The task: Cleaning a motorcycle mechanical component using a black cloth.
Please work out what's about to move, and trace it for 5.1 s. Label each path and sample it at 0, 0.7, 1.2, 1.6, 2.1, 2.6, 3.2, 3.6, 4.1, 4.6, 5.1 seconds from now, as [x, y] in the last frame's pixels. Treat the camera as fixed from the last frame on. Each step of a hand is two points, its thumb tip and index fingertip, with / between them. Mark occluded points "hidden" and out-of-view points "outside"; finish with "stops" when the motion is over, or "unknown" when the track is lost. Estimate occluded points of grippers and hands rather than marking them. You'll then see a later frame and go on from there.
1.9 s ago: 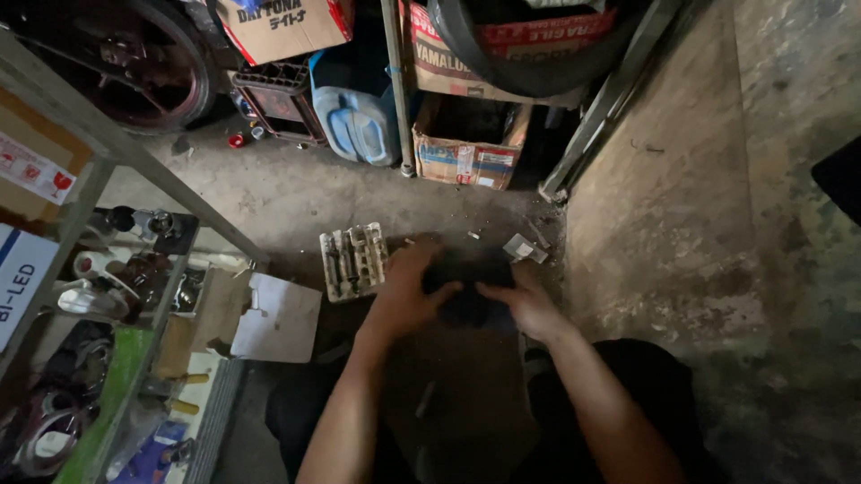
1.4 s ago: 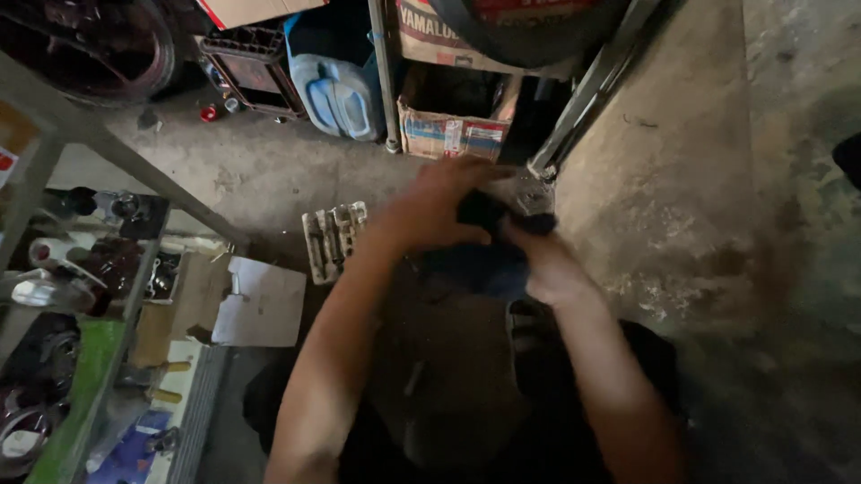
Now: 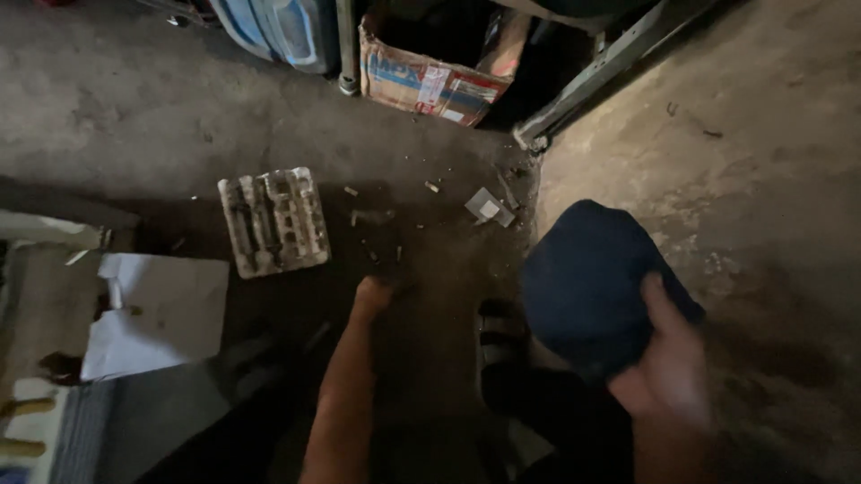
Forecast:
dark blue-black cloth: [596, 289] [534, 309] [493, 342] [441, 353] [430, 410] [425, 375] [421, 400] [408, 402] [432, 383] [441, 385] [467, 359]
long dark metal shaft: [397, 286] [524, 320] [500, 341] [431, 344] [423, 372] [414, 347] [382, 368] [363, 340] [379, 309] [356, 324] [326, 311]
left hand: [396, 282]/[392, 281] [501, 383]/[495, 381] [469, 445]/[459, 443] [417, 402]/[419, 352] [421, 386]/[413, 350] [395, 375]/[390, 333] [351, 343]/[346, 311] [326, 315]/[322, 282] [419, 352]/[404, 332] [390, 332]/[387, 324] [333, 319]/[335, 284]
right hand: [654, 273]/[617, 256] [646, 294]/[552, 261] [519, 323]/[477, 319] [466, 349]/[447, 328] [440, 399]/[417, 357] [451, 366]/[431, 364] [430, 415]/[416, 369] [429, 395]/[415, 372] [449, 369]/[435, 358] [452, 403]/[470, 386] [481, 364]/[480, 363]

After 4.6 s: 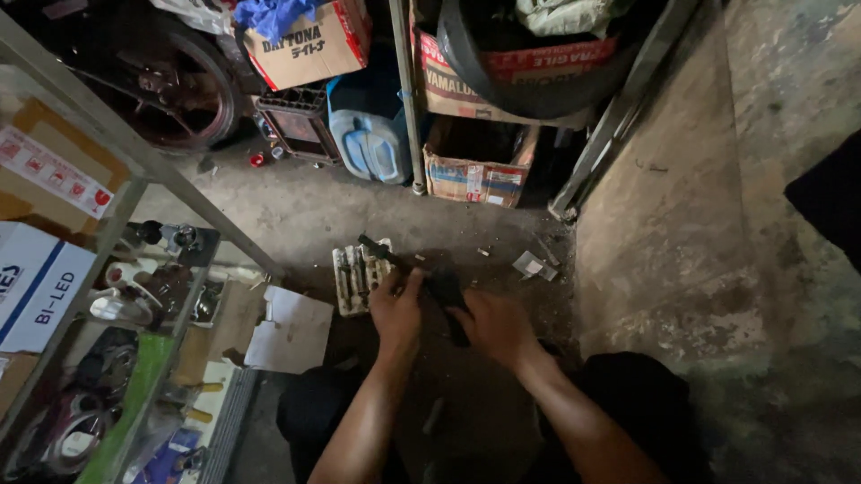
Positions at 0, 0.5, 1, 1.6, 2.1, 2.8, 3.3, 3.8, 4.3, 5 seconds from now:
dark blue-black cloth: [448, 302] [468, 301] [450, 309] [478, 275] [487, 272] [534, 265] [497, 277] [491, 280] [469, 298] [445, 310]
long dark metal shaft: [401, 265] [386, 260] [395, 258] [483, 279] [495, 272] [488, 311] [452, 305] [438, 285] [429, 281] [413, 296]
left hand: [419, 271]/[419, 274] [389, 260]/[391, 249] [425, 278]/[406, 258] [466, 320]/[454, 322] [480, 323]/[478, 329] [465, 330]/[463, 344] [426, 324]/[413, 328] [403, 296]/[405, 303] [392, 292]/[399, 289] [351, 260]/[365, 291]
right hand: [454, 311]/[466, 307] [474, 298]/[479, 310] [462, 294]/[465, 287] [506, 261]/[483, 258] [520, 253]/[489, 254] [580, 241]/[545, 226] [503, 260]/[511, 253] [505, 272]/[513, 276] [492, 301]/[485, 280] [469, 305]/[473, 313]

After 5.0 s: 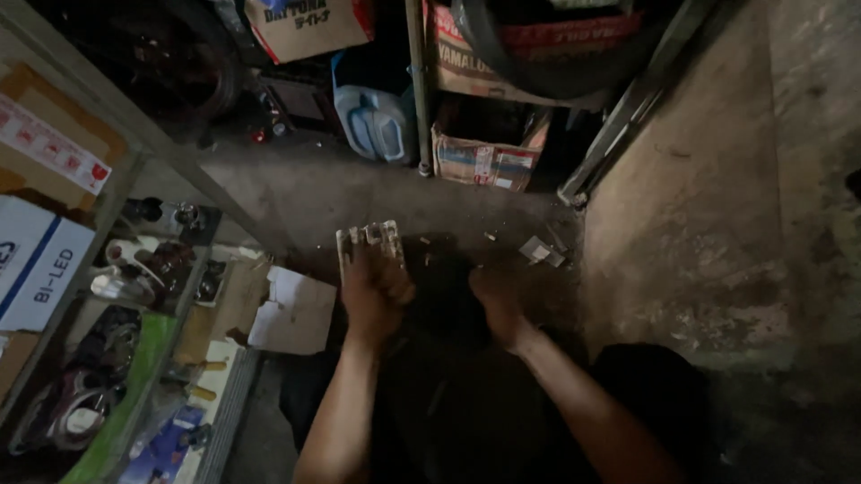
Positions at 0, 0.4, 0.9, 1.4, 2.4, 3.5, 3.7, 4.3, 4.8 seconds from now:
dark blue-black cloth: [451, 293] [437, 318] [437, 322] [441, 318] [444, 306] [439, 300] [454, 303] [444, 313] [445, 308]
long dark metal shaft: [420, 280] [426, 297] [422, 292] [425, 300] [421, 292] [400, 288] [392, 284] stops
left hand: [356, 242]/[371, 275] [379, 249]/[395, 274] [365, 243]/[384, 271] [366, 253]/[385, 280] [357, 251]/[382, 273] [323, 247]/[351, 274] [309, 244]/[339, 274] stops
right hand: [475, 288]/[480, 297] [431, 309]/[419, 312] [446, 310]/[439, 320] [442, 309]/[436, 317] [438, 316]/[448, 282] [436, 314]/[448, 278] [462, 296]/[474, 268] [437, 311]/[438, 322] [473, 282]/[444, 275]

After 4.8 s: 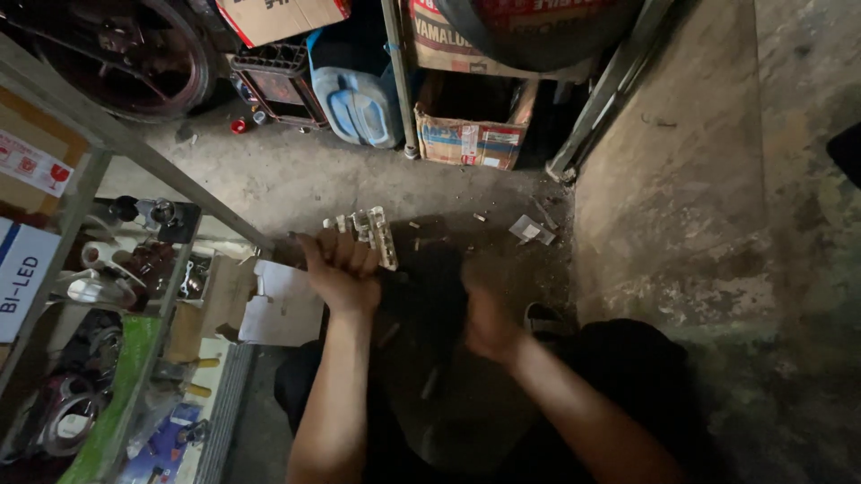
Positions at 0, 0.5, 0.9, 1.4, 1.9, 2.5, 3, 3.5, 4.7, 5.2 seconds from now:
dark blue-black cloth: [435, 292] [423, 298] [440, 294] [431, 304] [434, 303] [466, 272] [509, 254] [457, 310] [465, 333] [461, 287]
long dark metal shaft: [377, 272] [378, 271] [376, 269] [385, 279] [411, 280] [495, 215] [422, 241] [436, 279] [434, 266] [442, 288]
left hand: [295, 233]/[328, 260] [291, 242]/[323, 262] [296, 236]/[321, 258] [318, 232]/[339, 252] [384, 230]/[405, 260] [452, 274]/[444, 264] [394, 246]/[392, 243] [433, 274]/[424, 277] [431, 250]/[431, 249] [432, 248]/[428, 246]
right hand: [462, 264]/[433, 259] [423, 297]/[429, 272] [443, 303]/[445, 268] [433, 313]/[432, 289] [432, 316]/[428, 305] [474, 249]/[465, 238] [522, 234]/[537, 230] [457, 307]/[455, 308] [454, 288]/[442, 293] [482, 255]/[462, 250]

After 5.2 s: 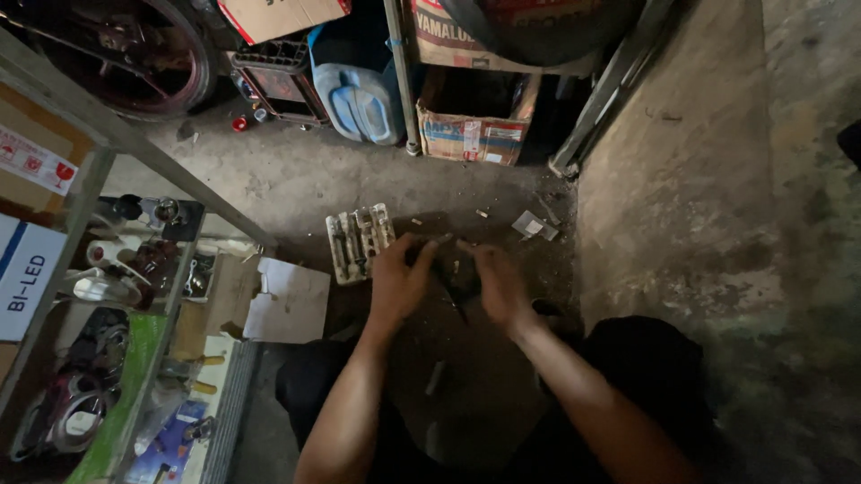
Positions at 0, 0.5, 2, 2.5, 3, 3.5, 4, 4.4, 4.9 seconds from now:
dark blue-black cloth: [461, 282] [451, 294] [474, 349] [508, 338] [547, 315] [501, 289] [500, 278] [492, 275] [489, 268]
long dark metal shaft: [443, 284] [432, 266] [444, 267] [465, 261] [454, 233] [452, 229] [451, 226] [458, 226] [460, 241]
left hand: [433, 244]/[428, 241] [426, 237]/[424, 234] [411, 214]/[416, 213] [423, 216]/[423, 209] [391, 201]/[399, 196] [390, 207]/[396, 200] [412, 228]/[400, 210] [405, 216]/[409, 208] [433, 248]/[433, 235]
right hand: [483, 250]/[462, 246] [487, 287]/[481, 288] [474, 304]/[478, 313] [512, 306]/[519, 311] [571, 270]/[565, 274] [530, 247]/[522, 261] [547, 241]/[526, 240] [528, 236]/[521, 232] [517, 237]/[512, 243]

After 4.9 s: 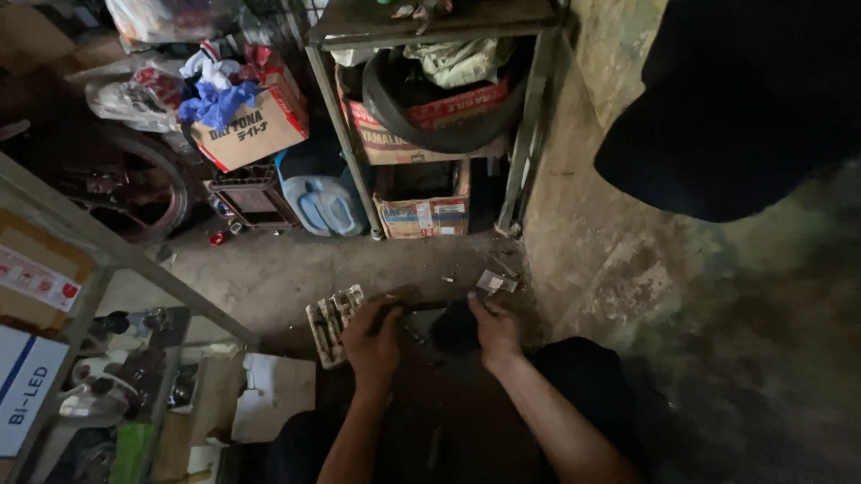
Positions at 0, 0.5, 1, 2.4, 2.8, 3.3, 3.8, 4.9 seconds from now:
dark blue-black cloth: [455, 328] [453, 323] [441, 337] [437, 378] [429, 373] [419, 370] [428, 368] [424, 360]
long dark metal shaft: [421, 305] [412, 309] [397, 312] [397, 336] [394, 331] [392, 328] [398, 309] [391, 321]
left hand: [394, 310]/[392, 299] [361, 307]/[363, 301] [338, 304]/[346, 300] [363, 305]/[363, 300] [354, 302]/[352, 301] [341, 306]/[357, 295] [410, 324]/[404, 315] [419, 327]/[414, 335]
right hand: [472, 297]/[471, 303] [465, 298]/[466, 293] [444, 317]/[443, 310] [432, 359]/[430, 356] [419, 357]/[422, 352] [432, 350]/[434, 344] [436, 347]/[430, 346] [428, 348]/[433, 345]

